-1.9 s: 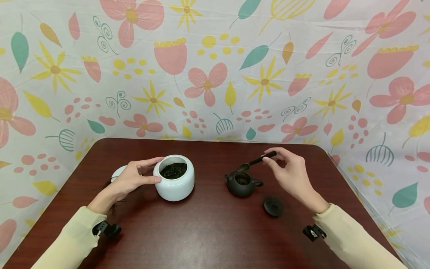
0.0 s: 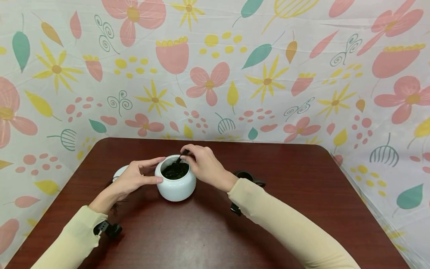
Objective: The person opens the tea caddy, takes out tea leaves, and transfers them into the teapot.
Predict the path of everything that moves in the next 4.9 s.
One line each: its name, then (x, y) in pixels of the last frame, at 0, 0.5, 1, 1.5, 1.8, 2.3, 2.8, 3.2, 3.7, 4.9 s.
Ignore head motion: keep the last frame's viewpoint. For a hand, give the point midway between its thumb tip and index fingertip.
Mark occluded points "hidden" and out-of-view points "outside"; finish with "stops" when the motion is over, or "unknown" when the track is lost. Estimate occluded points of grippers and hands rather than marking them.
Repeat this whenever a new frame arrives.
dark long-handled tea scoop: (179, 159) (179, 160) (179, 161) (181, 161) (182, 161) (187, 160) (188, 157) (190, 156) (193, 155) (223, 154)
right hand: (188, 155) (185, 159) (185, 159) (187, 159) (191, 156) (197, 154) (200, 151) (203, 149) (208, 147) (240, 146)

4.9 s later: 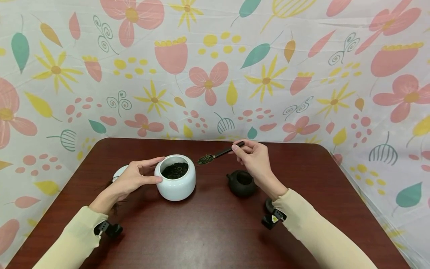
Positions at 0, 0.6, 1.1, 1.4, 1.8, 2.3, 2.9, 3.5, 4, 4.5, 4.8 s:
dark long-handled tea scoop: (222, 153) (246, 158) (261, 164) (266, 167) (266, 168) (265, 168) (263, 169) (261, 168) (263, 168) (274, 165) (287, 166)
right hand: (239, 146) (264, 152) (278, 159) (283, 162) (282, 163) (281, 163) (277, 163) (274, 165) (277, 163) (292, 161) (307, 163)

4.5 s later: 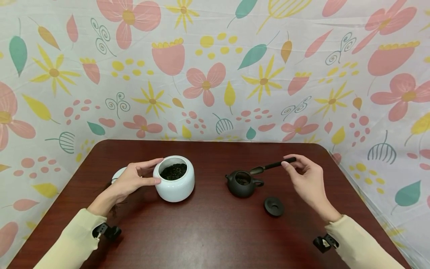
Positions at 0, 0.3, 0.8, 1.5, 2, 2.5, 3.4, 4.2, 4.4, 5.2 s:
dark long-handled tea scoop: (273, 165) (286, 166) (301, 174) (308, 182) (307, 184) (307, 188) (305, 194) stops
right hand: (290, 161) (305, 163) (320, 171) (326, 183) (325, 185) (328, 192) (323, 198) stops

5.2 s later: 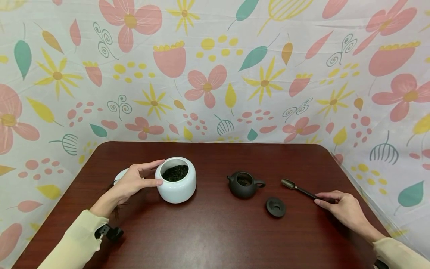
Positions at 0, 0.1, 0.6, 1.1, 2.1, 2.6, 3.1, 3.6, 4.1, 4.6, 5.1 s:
left hand: (171, 171) (171, 171) (171, 172) (168, 172) (183, 179) (205, 191) (224, 197) (233, 189) (237, 182) (241, 179) (244, 179)
right hand: (322, 199) (322, 199) (322, 198) (322, 198) (301, 196) (293, 199) (286, 204) (283, 204) (282, 205) stops

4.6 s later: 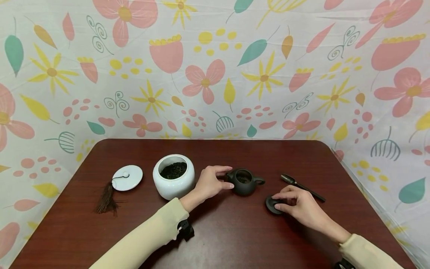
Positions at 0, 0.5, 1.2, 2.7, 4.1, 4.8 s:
dark round teapot lid: (274, 205) (274, 205) (274, 204) (245, 175) stops
right hand: (280, 202) (280, 203) (280, 203) (251, 173) stops

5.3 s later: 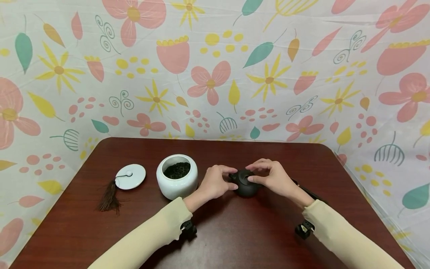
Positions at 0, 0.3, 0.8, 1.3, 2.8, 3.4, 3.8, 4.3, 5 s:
white tea caddy lid with tassel: (130, 176) (130, 176) (130, 176) (130, 176) (131, 176) (131, 176) (131, 176) (135, 171) (134, 169)
left hand: (245, 178) (240, 181) (230, 196) (200, 204) (139, 172) (138, 175) (139, 174) (141, 167) (141, 165)
right hand: (254, 174) (252, 175) (241, 180) (223, 182) (201, 172) stops

